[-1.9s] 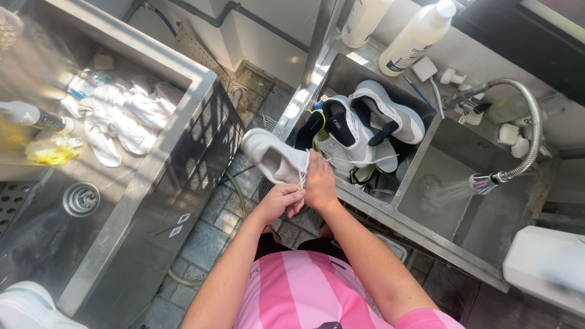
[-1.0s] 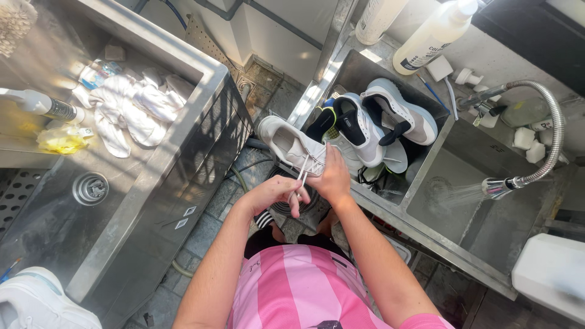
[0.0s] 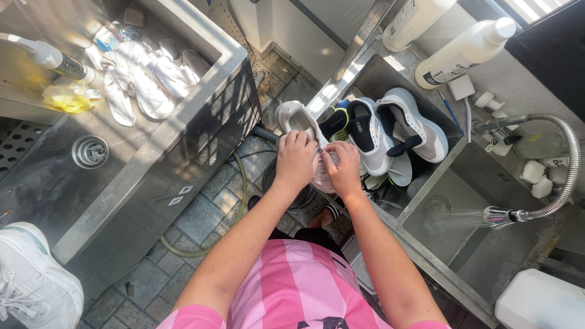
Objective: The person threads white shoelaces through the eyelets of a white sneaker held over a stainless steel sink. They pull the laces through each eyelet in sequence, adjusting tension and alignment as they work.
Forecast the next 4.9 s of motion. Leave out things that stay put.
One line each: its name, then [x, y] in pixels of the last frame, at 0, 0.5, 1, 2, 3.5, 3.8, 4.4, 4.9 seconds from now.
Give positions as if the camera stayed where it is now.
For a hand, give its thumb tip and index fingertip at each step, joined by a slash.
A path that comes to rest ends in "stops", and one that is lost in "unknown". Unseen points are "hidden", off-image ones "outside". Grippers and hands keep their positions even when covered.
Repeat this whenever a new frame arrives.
left hand: [318, 156]/[315, 149] [318, 151]/[312, 151] [295, 156]/[292, 162] [317, 151]/[314, 149] [308, 161]/[308, 151] [304, 160]/[302, 157] [302, 163]/[300, 162] [306, 169]/[296, 157]
right hand: [325, 156]/[328, 150] [328, 146]/[335, 146] [318, 159]/[325, 145] [321, 153]/[326, 148] [317, 165]/[314, 155] [318, 159]/[319, 157] [321, 157]/[323, 156] [316, 164]/[315, 159]

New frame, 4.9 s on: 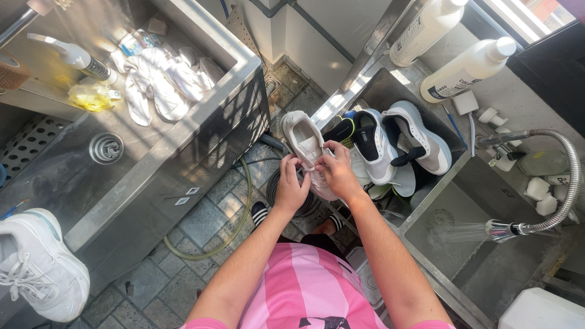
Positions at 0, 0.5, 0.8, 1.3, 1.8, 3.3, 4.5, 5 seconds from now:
white shoelace: [312, 169] [313, 169] [313, 160] [313, 163] [310, 162] [305, 162] [323, 158] [308, 164]
left hand: [309, 174]/[299, 162] [292, 176]/[289, 159] [308, 165]/[309, 156] [308, 166]/[306, 162] [305, 168]/[304, 163] [301, 168]/[303, 148] [299, 170]/[298, 154] [304, 168]/[305, 162]
right hand: [318, 169]/[318, 165] [317, 167]/[319, 164] [320, 167]/[318, 164] [320, 164]/[320, 160] [313, 170]/[312, 163] [309, 169]/[305, 163] [380, 132]/[377, 132] [315, 165]/[310, 156]

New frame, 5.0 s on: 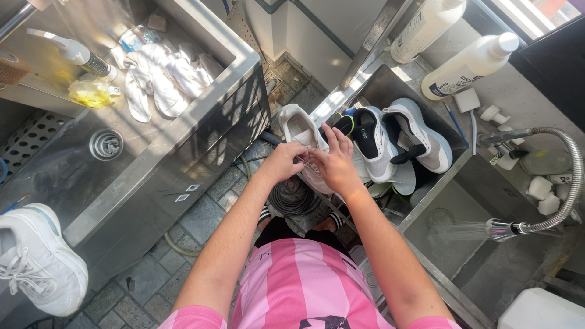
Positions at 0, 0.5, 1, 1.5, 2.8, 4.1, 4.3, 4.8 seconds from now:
white shoelace: [308, 161] [318, 160] [342, 158] [326, 161] [315, 159] [309, 179] [298, 181] [315, 157]
left hand: [303, 165]/[305, 158] [303, 164]/[303, 160] [323, 157]/[319, 151] [323, 161]/[318, 161] [314, 154]/[316, 154] [291, 228]/[295, 228] [257, 242]/[279, 229] [287, 166]/[283, 156]
right hand: [314, 161]/[310, 152] [334, 140]/[330, 137] [347, 162]/[358, 151] [321, 172]/[337, 153] [320, 156]/[323, 142] [328, 150]/[330, 150] [328, 151]/[331, 150] [325, 154]/[328, 152]

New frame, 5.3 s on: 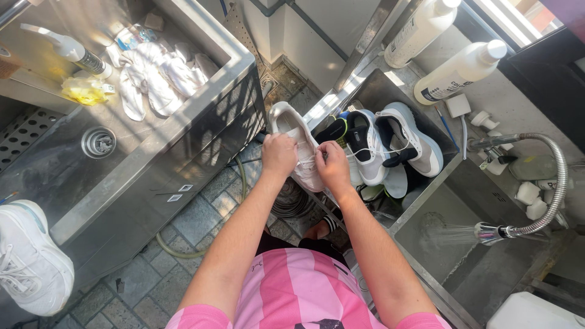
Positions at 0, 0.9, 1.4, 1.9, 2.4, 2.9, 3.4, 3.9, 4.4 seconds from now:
white shoelace: [305, 162] [301, 167] [273, 180] [259, 178] [296, 164] [278, 143] [297, 165] stops
left hand: [298, 145]/[296, 144] [279, 179]/[283, 187] [230, 184]/[245, 190] [218, 165]/[216, 166] [297, 169]/[285, 163] [263, 100]/[251, 98] [296, 169]/[294, 162] stops
right hand: [318, 151]/[320, 150] [318, 147]/[321, 146] [317, 151]/[319, 150] [313, 152]/[317, 150] [307, 169]/[306, 161] [304, 169]/[305, 164] stops

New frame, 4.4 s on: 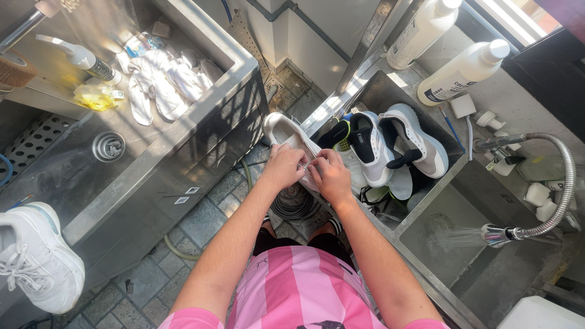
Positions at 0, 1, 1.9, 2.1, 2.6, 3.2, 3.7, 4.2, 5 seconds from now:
white shoelace: [306, 165] [306, 168] [326, 159] [312, 167] [328, 145] [305, 171] [317, 162] [315, 165] [316, 173]
right hand: [311, 168]/[315, 166] [312, 176]/[313, 171] [366, 144]/[367, 145] [319, 174]/[317, 164] [348, 145]/[350, 145] [312, 172]/[307, 163] [333, 155]/[332, 152] [317, 181]/[315, 174] [321, 178]/[321, 177]

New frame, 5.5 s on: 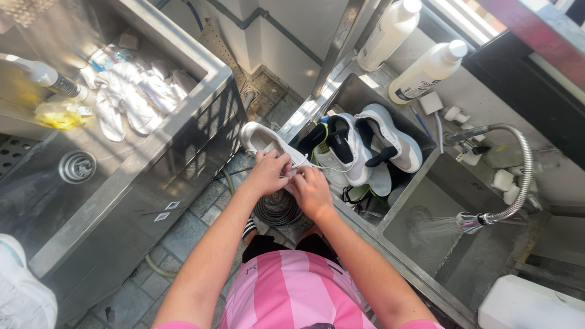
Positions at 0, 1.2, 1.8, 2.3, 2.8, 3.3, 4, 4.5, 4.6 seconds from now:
white sneaker: [279, 153] [290, 150] [277, 138] [277, 139] [273, 134] [273, 135] [276, 139] stops
white shoelace: [294, 172] [290, 181] [282, 188] [294, 201] [321, 184] [317, 170] [292, 161] [291, 169] [297, 178]
left hand: [288, 178]/[286, 170] [286, 164]/[290, 162] [268, 151]/[268, 146] [268, 151]/[269, 148] [266, 150]/[270, 145] [272, 155]/[276, 151] [280, 159]/[283, 158] [279, 157]/[283, 156] [284, 155]/[287, 151]
right hand: [290, 186]/[293, 180] [293, 208]/[293, 206] [288, 230]/[280, 219] [310, 234]/[301, 244] [387, 190]/[380, 210] [359, 186]/[384, 172] [297, 173]/[298, 168] [307, 181]/[306, 179] [308, 188]/[310, 186]

